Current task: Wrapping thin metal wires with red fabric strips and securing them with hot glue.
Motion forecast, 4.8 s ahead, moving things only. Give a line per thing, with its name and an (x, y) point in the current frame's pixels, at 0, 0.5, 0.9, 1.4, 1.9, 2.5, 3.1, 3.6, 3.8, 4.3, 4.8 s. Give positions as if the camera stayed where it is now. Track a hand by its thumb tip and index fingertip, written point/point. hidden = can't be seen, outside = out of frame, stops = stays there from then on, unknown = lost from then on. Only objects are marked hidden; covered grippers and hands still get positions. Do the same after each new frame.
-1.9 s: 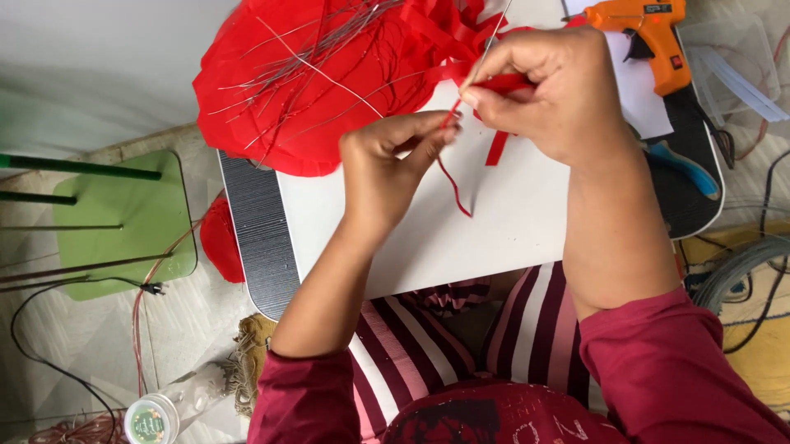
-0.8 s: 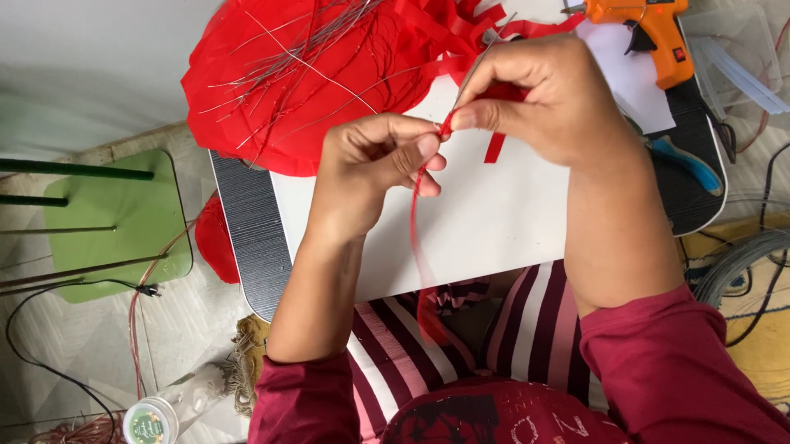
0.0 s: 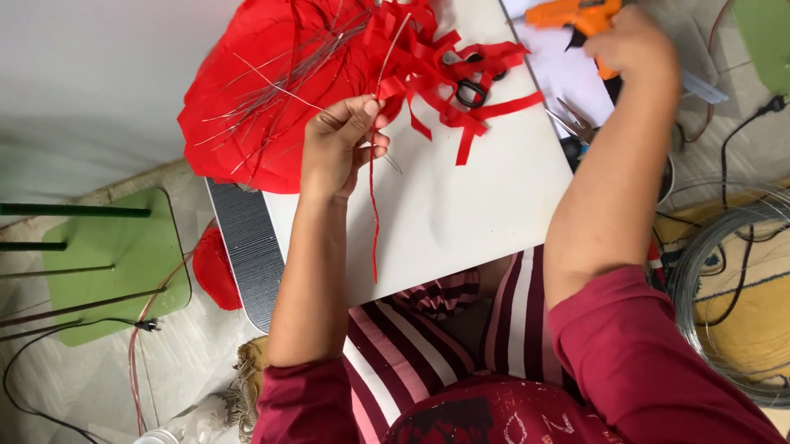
wire wrapped in red fabric strip: (373, 142) (365, 137) (384, 149) (387, 156) (386, 155) (388, 154) (387, 151) (389, 155) (391, 158) (381, 152) (383, 153)
orange hot glue gun: (586, 20) (594, 13) (512, 107) (483, 131) (483, 132) (493, 126) (499, 130) (502, 123) (503, 125) (673, 28) (595, 20)
left hand: (372, 105)/(380, 105) (366, 104)/(374, 101) (388, 109)/(397, 106) (396, 111)/(402, 113) (398, 113)/(401, 116) (401, 117)/(404, 119) (399, 115)/(403, 117) (400, 119)/(406, 121) (405, 123)/(410, 122) (386, 118)/(394, 117) (390, 121)/(397, 120)
right hand: (592, 48)/(599, 34) (599, 0)/outside (501, 142)/(502, 111) (474, 149)/(485, 147) (476, 146)/(486, 140) (484, 141)/(496, 131) (487, 143)/(498, 140) (489, 136)/(514, 147) (488, 139)/(512, 148) (666, 15)/(664, 28) (588, 4)/outside

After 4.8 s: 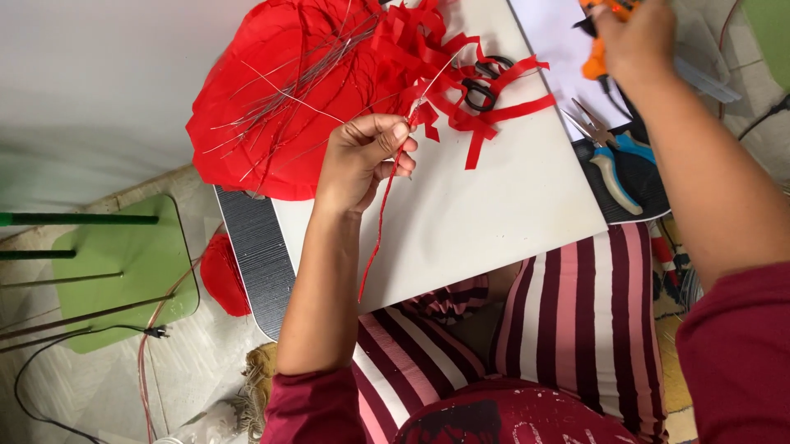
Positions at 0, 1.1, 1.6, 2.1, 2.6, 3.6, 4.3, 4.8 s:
wire wrapped in red fabric strip: (396, 160) (394, 165) (397, 159) (398, 141) (408, 149) (384, 163) (388, 168) (392, 173)
orange hot glue gun: (609, 22) (588, 27) stops
left hand: (404, 128)/(410, 127) (404, 129)/(410, 128) (406, 130)/(411, 125) (405, 126)/(402, 122) (417, 148)/(417, 143) (397, 137)/(414, 136) (399, 158)/(408, 148) (389, 173)/(401, 158)

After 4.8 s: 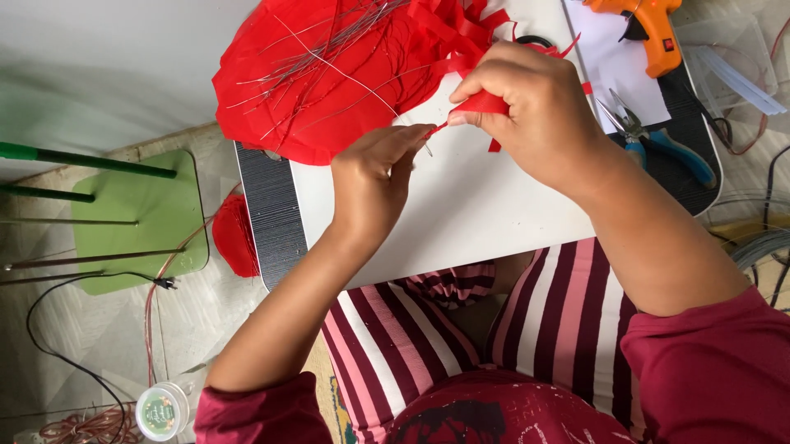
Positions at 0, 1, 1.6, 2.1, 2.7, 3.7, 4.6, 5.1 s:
wire wrapped in red fabric strip: (420, 142) (412, 173) (418, 213) (413, 193) (413, 202) (431, 186) (391, 166) (385, 166)
orange hot glue gun: (646, 15) (646, 15) (646, 15) (646, 15) (646, 15) (646, 15) (646, 15) (708, 9)
left hand: (416, 143)/(430, 127) (420, 155)/(438, 123) (433, 190)/(442, 158) (430, 156)/(435, 135) (438, 153)/(454, 138) (457, 155)/(462, 128) (419, 118)/(426, 106) (411, 114)/(418, 105)
right hand: (445, 113)/(462, 101) (458, 110)/(468, 125) (461, 130)/(460, 143) (487, 121)/(524, 82) (471, 131)/(458, 122) (473, 119)/(483, 125) (685, 20)/(715, 8) (693, 20)/(694, 13)

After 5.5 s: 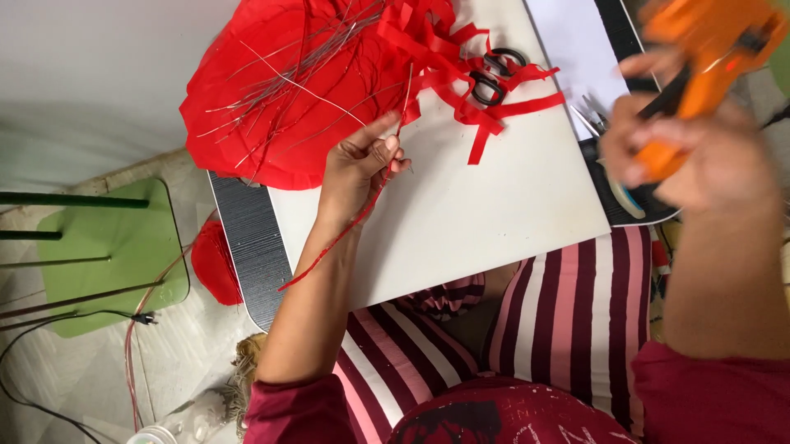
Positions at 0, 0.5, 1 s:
orange hot glue gun: hidden (497, 166) (475, 170)
left hand: (393, 144)/(395, 119) (404, 146)/(399, 141) (404, 156)/(398, 150)
right hand: (660, 122)/(626, 79) (492, 188)/(499, 162) (483, 189)/(501, 174)

